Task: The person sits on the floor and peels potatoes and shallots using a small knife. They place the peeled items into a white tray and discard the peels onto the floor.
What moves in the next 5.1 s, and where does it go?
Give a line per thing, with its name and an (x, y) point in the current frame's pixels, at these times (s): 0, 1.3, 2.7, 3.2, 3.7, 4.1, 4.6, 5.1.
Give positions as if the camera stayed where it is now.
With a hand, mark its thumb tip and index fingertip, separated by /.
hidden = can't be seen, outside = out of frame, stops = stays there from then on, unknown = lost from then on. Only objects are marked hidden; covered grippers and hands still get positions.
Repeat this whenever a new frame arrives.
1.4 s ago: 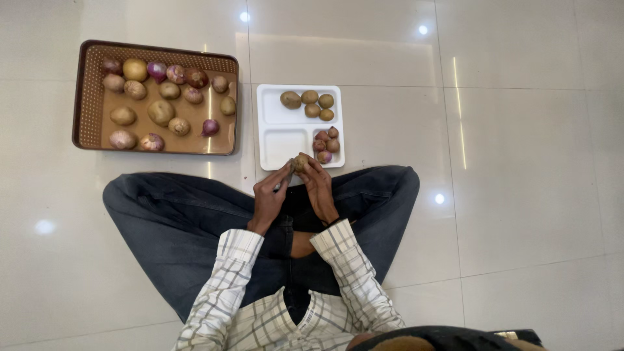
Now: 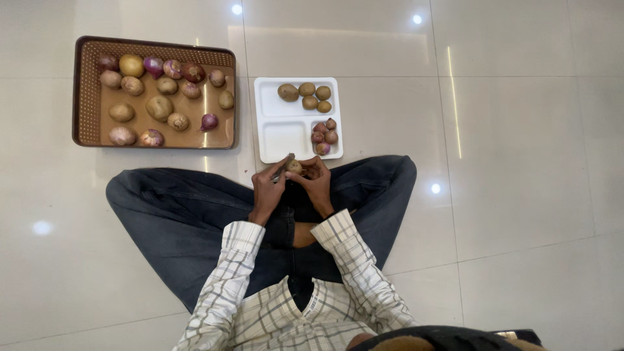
small brown potato: (294, 167) (285, 163) (283, 169) (286, 167) (284, 164) stops
right hand: (289, 174)/(300, 165) (284, 173)/(287, 153) (285, 173)/(281, 157) (288, 168)/(284, 157) (291, 171)/(290, 160) (282, 176)/(277, 167) (283, 173)/(283, 161) (286, 170)/(286, 161)

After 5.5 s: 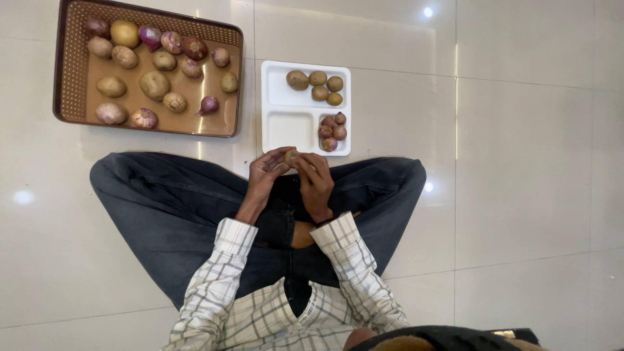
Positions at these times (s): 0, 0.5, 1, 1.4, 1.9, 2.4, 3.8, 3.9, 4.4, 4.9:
small brown potato: (291, 157) (290, 154) (293, 156) (289, 152) (286, 152) (282, 151) (315, 82) (313, 80) (313, 91) (317, 111)
small gray scraping tool: (296, 159) (297, 158) (303, 155) (299, 155) (294, 156) (289, 157) (351, 110) (351, 109) (342, 109) (351, 114)
left hand: (290, 165)/(291, 149) (289, 164)/(287, 148) (290, 163)/(292, 146) (287, 154)/(294, 141) (290, 160)/(293, 147) (284, 156)/(283, 140) (298, 81)/(296, 76) (298, 79)/(293, 78) (308, 94)/(303, 77) (265, 141)/(282, 132)
right hand: (297, 165)/(298, 157) (298, 161)/(298, 153) (305, 157)/(305, 148) (293, 162)/(294, 152) (296, 161)/(293, 151) (289, 163)/(292, 150) (342, 106)/(347, 90) (341, 105)/(346, 90) (331, 108)/(334, 93) (341, 112)/(355, 94)

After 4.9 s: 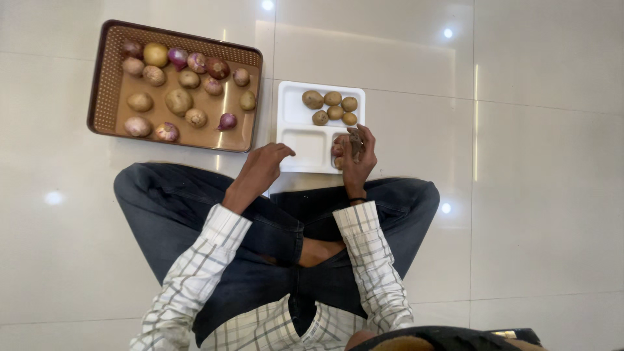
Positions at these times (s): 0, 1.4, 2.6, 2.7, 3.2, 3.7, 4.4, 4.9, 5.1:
small gray scraping tool: (355, 143) (304, 177) (302, 176) (302, 177) (303, 171) (313, 176) (321, 177) (313, 171) (313, 170)
purple and tan onion: (167, 132) hidden (205, 134) (204, 134) (233, 144) (286, 167) stops
pale tan onion: (196, 117) (210, 131) (241, 111) stops
left hand: (275, 161)/(291, 154) (213, 136)/(210, 128) (217, 142)/(211, 120) (218, 138)/(211, 119) (258, 153)/(247, 136) (305, 181)/(300, 166) (303, 184)/(300, 170) stops
right hand: (347, 141)/(360, 126) (304, 176)/(309, 172) (302, 176)/(307, 171) (302, 176)/(307, 171) (302, 175)/(302, 166) (304, 185)/(308, 167) (315, 178)/(319, 168) (311, 178)/(310, 169) (310, 180)/(311, 168)

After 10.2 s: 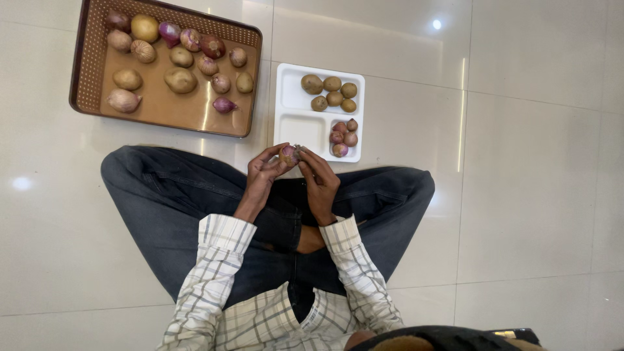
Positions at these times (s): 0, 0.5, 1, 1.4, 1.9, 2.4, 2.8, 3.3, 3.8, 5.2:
small gray scraping tool: (297, 152) (298, 156) (296, 158) (295, 159) (302, 157) (300, 159) (298, 160) (305, 158) (310, 160) (301, 156)
purple and tan onion: (289, 155) (289, 157) (287, 155) (285, 156) (296, 167) (290, 160) (290, 157) (295, 157) (290, 158) (293, 163)
left hand: (287, 163)/(289, 146) (284, 162)/(288, 148) (285, 164)/(285, 149) (285, 165)/(283, 147) (293, 169)/(295, 153) (287, 162)/(292, 148) (285, 162)/(290, 148) (287, 161)/(294, 148) (295, 172)/(291, 148) (296, 174)/(294, 153)
right hand: (301, 164)/(302, 150) (300, 164)/(300, 153) (297, 167)/(297, 156) (298, 166)/(299, 157) (307, 162)/(308, 154) (303, 166)/(302, 157) (300, 166)/(301, 159) (308, 160)/(310, 151) (314, 157)/(315, 148) (304, 163)/(304, 152)

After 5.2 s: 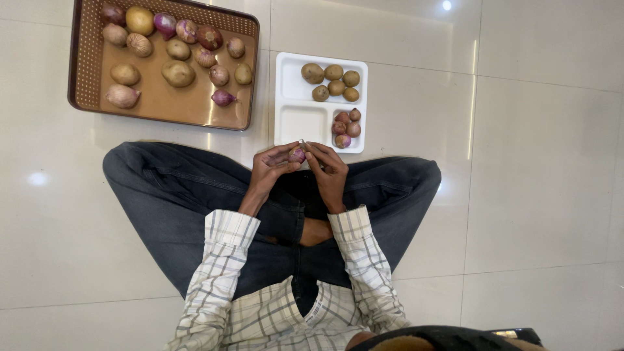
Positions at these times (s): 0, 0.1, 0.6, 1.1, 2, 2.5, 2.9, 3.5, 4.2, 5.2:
small gray scraping tool: (304, 148) (305, 148) (304, 147) (305, 148) (307, 150) (314, 149) (302, 147) (302, 152) (293, 166) (303, 146)
left hand: (300, 166)/(298, 144) (299, 167)/(298, 144) (300, 166)/(299, 144) (300, 164)/(299, 144) (294, 160)/(296, 142) (296, 161)/(294, 141) (295, 160)/(295, 143) (290, 154)/(294, 145) (280, 149)/(282, 153) (292, 159)/(297, 140)
right hand: (308, 155)/(307, 143) (308, 155)/(307, 143) (310, 154)/(309, 143) (310, 154)/(310, 142) (311, 157)/(312, 147) (312, 157)/(317, 141) (304, 158)/(302, 148) (303, 160)/(303, 151) (293, 169)/(293, 160) (307, 158)/(306, 147)

